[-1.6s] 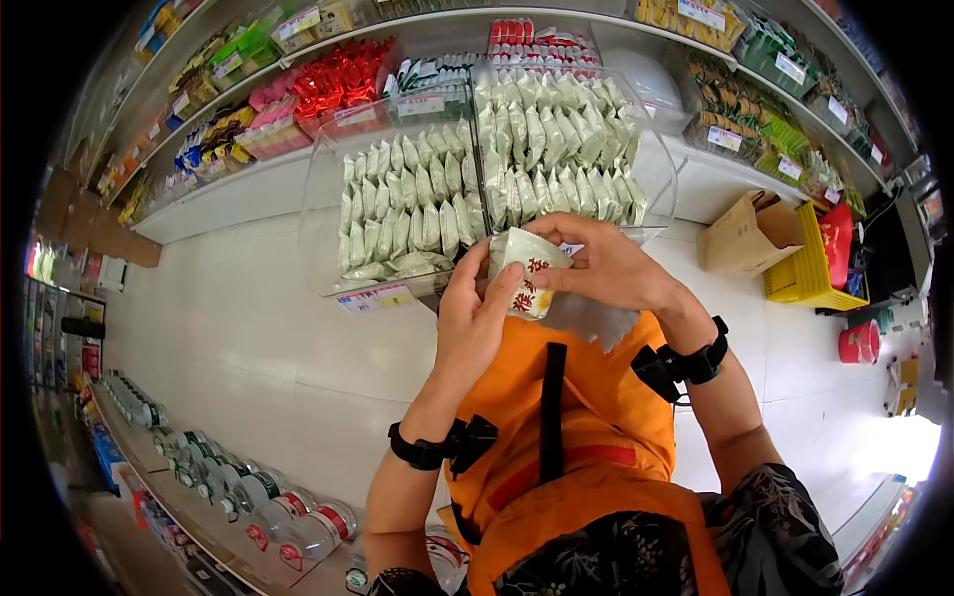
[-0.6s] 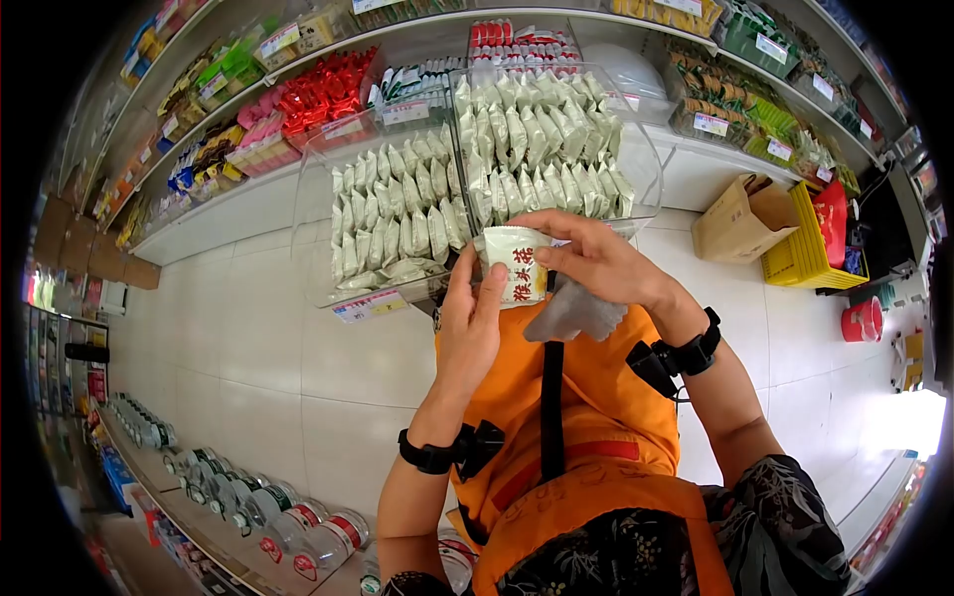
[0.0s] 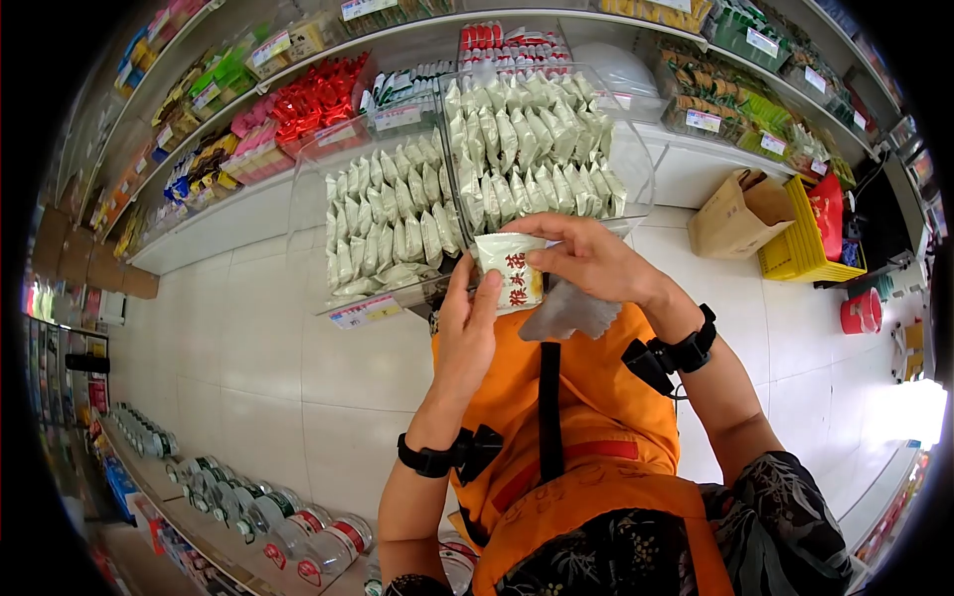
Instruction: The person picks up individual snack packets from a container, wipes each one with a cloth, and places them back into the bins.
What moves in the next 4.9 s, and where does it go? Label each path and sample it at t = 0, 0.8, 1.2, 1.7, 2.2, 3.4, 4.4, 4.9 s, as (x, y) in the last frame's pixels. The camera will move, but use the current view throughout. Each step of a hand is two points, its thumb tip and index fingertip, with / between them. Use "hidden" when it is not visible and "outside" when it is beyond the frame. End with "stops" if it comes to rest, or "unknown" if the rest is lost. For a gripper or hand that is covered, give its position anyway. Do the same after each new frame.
gray cloth: (569, 311) (542, 317) (530, 331) (480, 338) hidden (536, 279) (623, 302) (614, 224)
pale green snack packet: (510, 271) (367, 228) (431, 241) (442, 252) hidden hidden hidden hidden
pale green snack packet: hidden hidden hidden hidden hidden (480, 187) (537, 274) (530, 254)
left hand: (490, 270)/(488, 249) (362, 237)/(355, 211) (427, 244)/(437, 238) (444, 268)/(450, 235) (438, 274)/(444, 262) (455, 241)/(460, 232) (527, 261)/(518, 240) (515, 251)/(498, 232)
right hand: (529, 257)/(502, 235) (501, 259)/(491, 234) (489, 280)/(473, 259) (464, 299)/(447, 281) (477, 298)/(457, 280) (490, 192)/(481, 167) (548, 249)/(534, 246) (614, 141)/(609, 133)

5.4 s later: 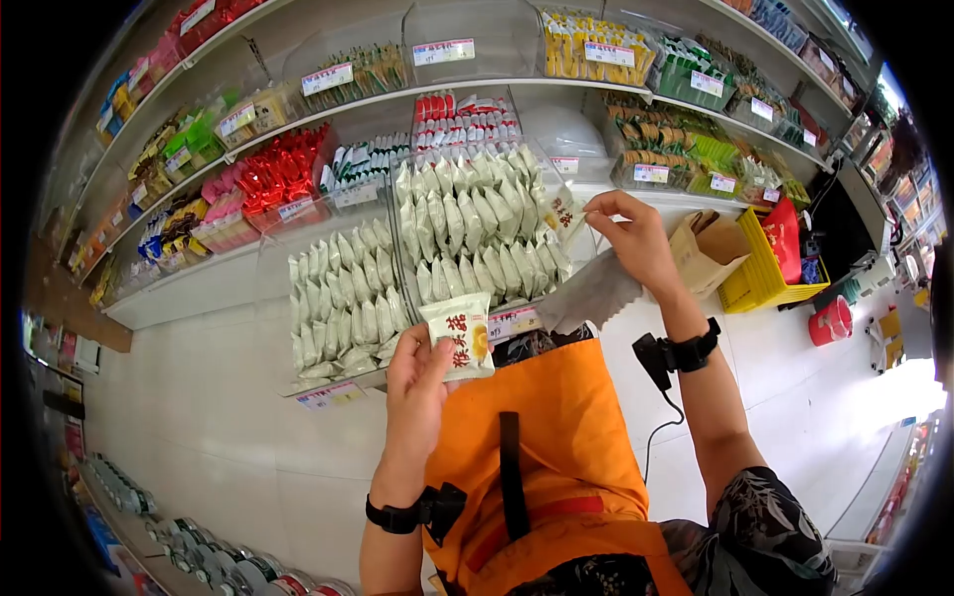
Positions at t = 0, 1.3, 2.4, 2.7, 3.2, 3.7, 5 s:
gray cloth: (592, 292) (579, 364) (570, 292) (607, 323) (586, 354) (509, 377) hidden
pale green snack packet: (563, 213) (504, 334) (473, 349) (479, 344) (473, 358) hidden hidden
pale green snack packet: hidden hidden (552, 201) (533, 291) (513, 360) (444, 365) (368, 203)
left hand: (445, 341)/(448, 326) (471, 342)/(480, 321) (458, 349)/(447, 307) (461, 338)/(455, 299) (450, 334)/(474, 311) (430, 359)/(421, 308) (380, 227)/(385, 199)
right hand: (589, 221)/(587, 209) (531, 327)/(519, 312) (578, 202)/(572, 189) (563, 261)/(549, 250) (518, 320)/(506, 310) (456, 317)/(451, 295) (419, 366)/(420, 365)

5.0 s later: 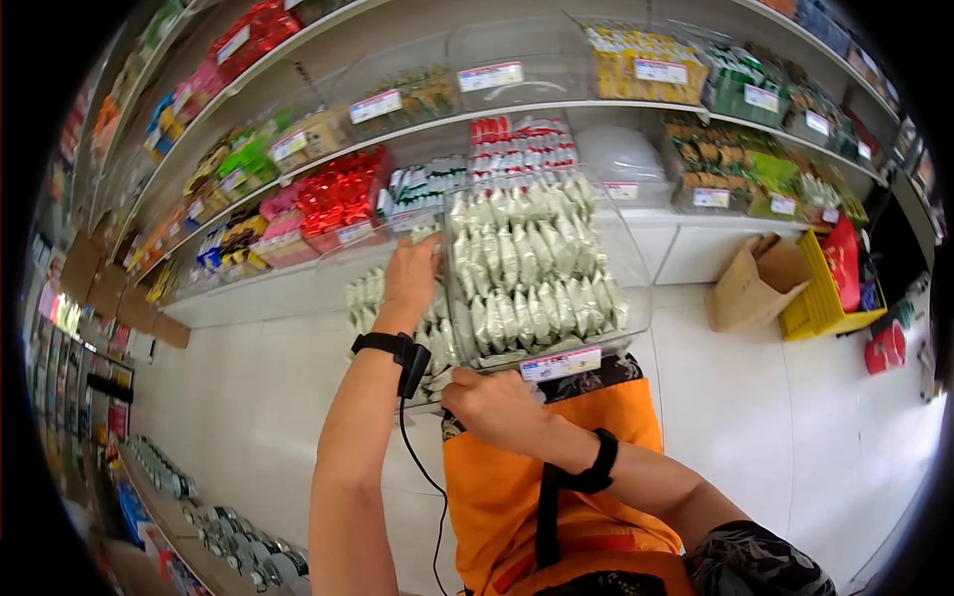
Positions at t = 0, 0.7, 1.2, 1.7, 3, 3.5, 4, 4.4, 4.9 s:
gray cloth: hidden (575, 356) (617, 346) (610, 420) (624, 359) (605, 448) (594, 400) (589, 344) (621, 392)
pale green snack packet: hidden hidden (600, 257) (547, 363) (491, 408) (549, 443) (552, 433) (545, 428) hidden
pale green snack packet: hidden hidden hidden (569, 269) (566, 280) (526, 433) (516, 441) (501, 438) (488, 412)
left hand: (435, 260)/(438, 232) (434, 261)/(416, 218) (453, 322)/(446, 293) (517, 362)/(527, 350) (472, 405)/(497, 390) (540, 435)/(541, 401) (503, 429)/(533, 410) (482, 428)/(506, 385) (474, 406)/(465, 375)
right hand: (466, 404)/(467, 404) (601, 264)/(601, 256) (637, 246)/(628, 234) (577, 332)/(573, 330) (585, 285)/(574, 250) (545, 428)/(540, 404) (544, 306)/(551, 303) (554, 257)/(571, 250) (560, 322)/(549, 316)

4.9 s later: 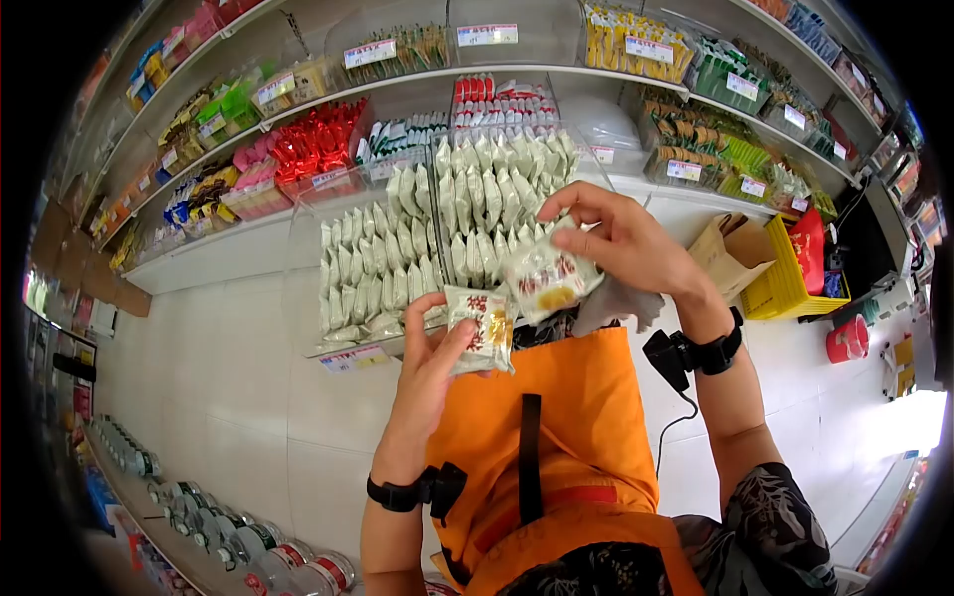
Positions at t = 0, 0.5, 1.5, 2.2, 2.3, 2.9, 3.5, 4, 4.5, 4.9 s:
gray cloth: (616, 304) (582, 354) (558, 339) hidden hidden hidden hidden hidden (601, 352) (589, 361)
pale green snack packet: (549, 274) (519, 343) (373, 182) hidden hidden hidden hidden hidden hidden hidden
pale green snack packet: hidden hidden hidden hidden hidden hidden hidden (555, 197) (571, 224) (527, 249)
left hand: (464, 326)/(453, 297) (496, 326)/(500, 308) (392, 179)/(350, 173) (386, 225)/(379, 181) (383, 221)/(377, 176) (425, 207)/(425, 208) (500, 203)/(538, 191) (543, 206)/(556, 179) (566, 217)/(565, 221) (504, 237)/(518, 245)
right hand: (558, 233)/(546, 230) (516, 311)/(510, 298) (526, 279)/(525, 267) (529, 278)/(530, 278) (530, 279)/(531, 280) (530, 280)/(532, 282) (528, 284)/(533, 282) (536, 283)/(540, 279) (585, 273)/(596, 248) (603, 270)/(590, 259)

